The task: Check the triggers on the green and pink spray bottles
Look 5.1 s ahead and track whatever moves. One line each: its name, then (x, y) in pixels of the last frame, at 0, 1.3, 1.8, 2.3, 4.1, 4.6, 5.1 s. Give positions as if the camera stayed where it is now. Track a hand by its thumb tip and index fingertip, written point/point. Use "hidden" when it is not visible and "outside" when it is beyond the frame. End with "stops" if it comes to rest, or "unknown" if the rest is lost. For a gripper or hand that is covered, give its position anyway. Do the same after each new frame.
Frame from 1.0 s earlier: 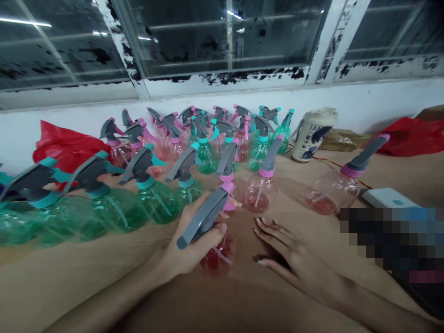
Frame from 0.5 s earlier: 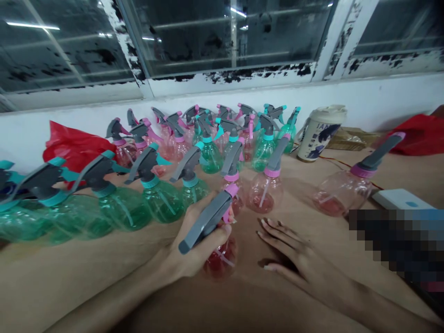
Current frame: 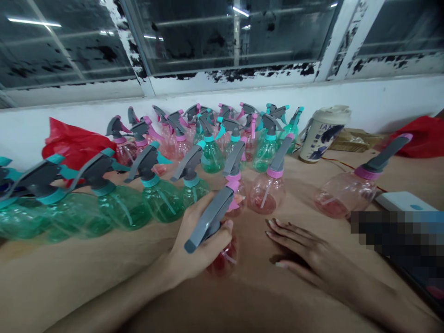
pink spray bottle with grey trigger: (219, 237) (220, 234) (220, 235) (220, 236) hidden (218, 240) (224, 251)
left hand: (227, 222)/(235, 214) (225, 219)/(223, 221) unknown
right hand: (281, 265)/(268, 235) (284, 251)/(279, 228) (284, 247)/(284, 221) (282, 251)/(283, 222) (282, 248)/(283, 220) (282, 247)/(282, 220) (283, 261)/(281, 226)

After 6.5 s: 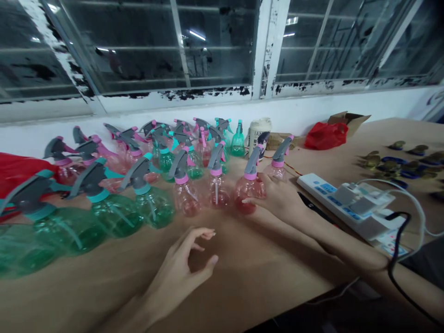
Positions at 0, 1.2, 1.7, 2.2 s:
pink spray bottle with grey trigger: (277, 167) (274, 172) (286, 169) (202, 244)
left hand: (210, 257)/(211, 237) (225, 246)/(229, 228) (228, 248)/(231, 233) (199, 255)/(186, 206)
right hand: (246, 196)/(256, 179) (274, 175)/(281, 160) (280, 177)/(287, 163) (192, 287)/(199, 238)

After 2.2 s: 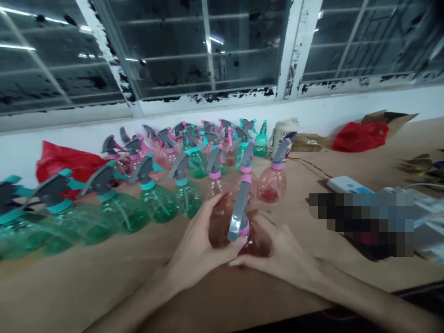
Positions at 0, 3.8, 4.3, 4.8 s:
pink spray bottle with grey trigger: (241, 228) (211, 220) stops
left hand: (240, 237)/(225, 194) (217, 210)/(217, 206) unknown
right hand: (234, 265)/(236, 224) (248, 243)/(238, 220) stops

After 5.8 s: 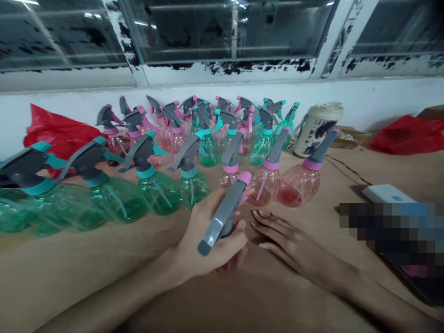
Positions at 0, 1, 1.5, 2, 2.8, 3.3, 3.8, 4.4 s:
pink spray bottle with grey trigger: (228, 235) (227, 234) (228, 235) (229, 235) (228, 235) (241, 239) (320, 246) (344, 168)
left hand: (236, 225)/(240, 213) (238, 225)/(234, 223) (236, 226)/(244, 212) (235, 225)/(242, 209) (240, 221)/(241, 216) (272, 233)/(262, 197) (337, 278)/(311, 201) (273, 229)/(271, 216)
right hand: (264, 246)/(253, 224) (265, 247)/(252, 224) (265, 247)/(252, 224) (266, 247)/(252, 223) (265, 249)/(252, 223) (256, 305)/(248, 227) (321, 285)/(316, 229) (341, 180)/(348, 158)

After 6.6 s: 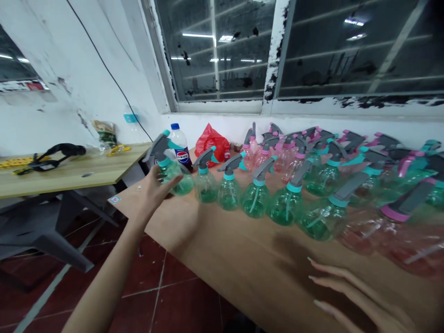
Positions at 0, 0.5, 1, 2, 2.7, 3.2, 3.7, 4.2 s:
green spray bottle with grey trigger: (172, 168) (320, 259) outside outside outside outside outside outside
left hand: (184, 176)/(173, 168) (309, 281)/(283, 236) (443, 328)/(381, 256) outside outside outside outside outside
right hand: (326, 302)/(314, 282) (354, 323)/(344, 257) outside/(393, 261) (424, 304)/(396, 272) (428, 308)/(397, 279) stops

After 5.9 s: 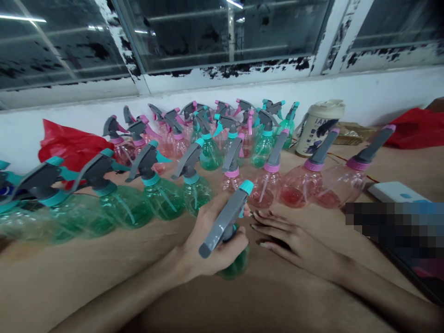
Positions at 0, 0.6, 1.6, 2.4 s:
left hand: (240, 230)/(243, 224) (239, 226)/(239, 224) (239, 225)/(244, 215) (239, 226)/(246, 208)

